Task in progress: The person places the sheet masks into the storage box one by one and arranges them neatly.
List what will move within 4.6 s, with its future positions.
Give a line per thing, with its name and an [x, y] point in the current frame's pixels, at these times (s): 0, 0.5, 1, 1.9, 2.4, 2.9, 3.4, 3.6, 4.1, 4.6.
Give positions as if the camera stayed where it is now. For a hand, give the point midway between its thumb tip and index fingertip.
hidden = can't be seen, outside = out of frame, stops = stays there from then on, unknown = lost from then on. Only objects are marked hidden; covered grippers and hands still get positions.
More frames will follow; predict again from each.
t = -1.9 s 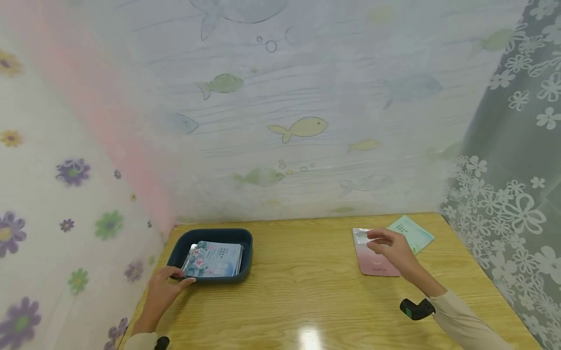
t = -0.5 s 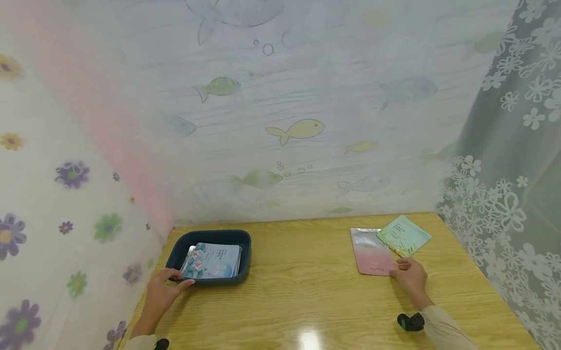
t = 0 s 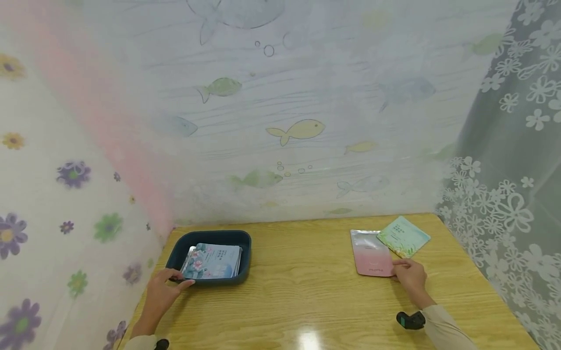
pink and silver sheet mask packet: [373, 254] [368, 253] [359, 256] [345, 253] [332, 246] [305, 240] [282, 238] [275, 237] [253, 238] [230, 244]
right hand: [391, 266] [385, 265] [379, 262] [367, 259] [353, 252] [329, 243] [307, 237] [299, 236] [277, 233] [253, 234]

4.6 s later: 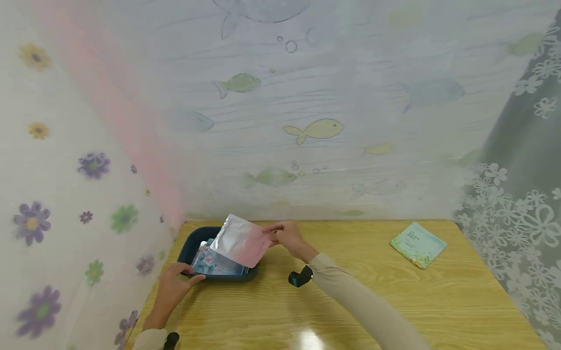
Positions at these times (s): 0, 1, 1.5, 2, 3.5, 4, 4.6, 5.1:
pink and silver sheet mask packet: [241, 241] [222, 257] stops
right hand: [264, 232] [241, 243] [240, 244] [257, 236] [358, 235] [387, 231] [411, 228] [426, 231]

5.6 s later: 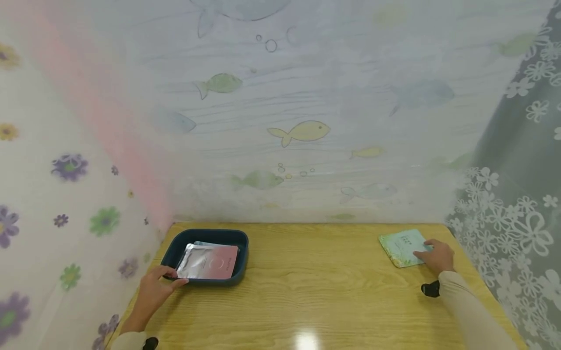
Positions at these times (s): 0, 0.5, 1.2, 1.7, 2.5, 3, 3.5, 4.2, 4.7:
light green sheet mask packet: [406, 248] [408, 252] [406, 258] [400, 258] [368, 245] [343, 243] [318, 243] [281, 245] [257, 246]
right hand: [417, 248] [428, 258] [424, 266] [416, 264] [386, 252] [363, 249] [340, 247] [304, 247] [280, 248]

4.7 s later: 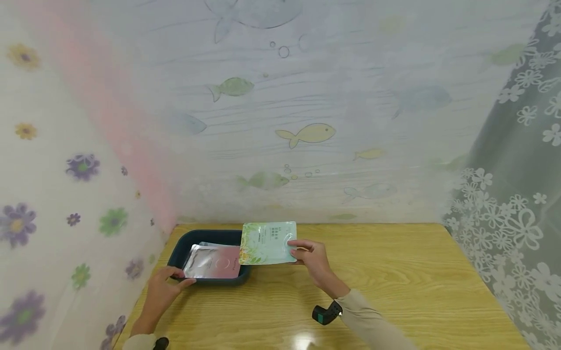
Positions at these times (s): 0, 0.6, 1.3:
light green sheet mask packet: [268, 243] [247, 246] [224, 249]
right hand: [287, 247] [264, 249] [240, 252]

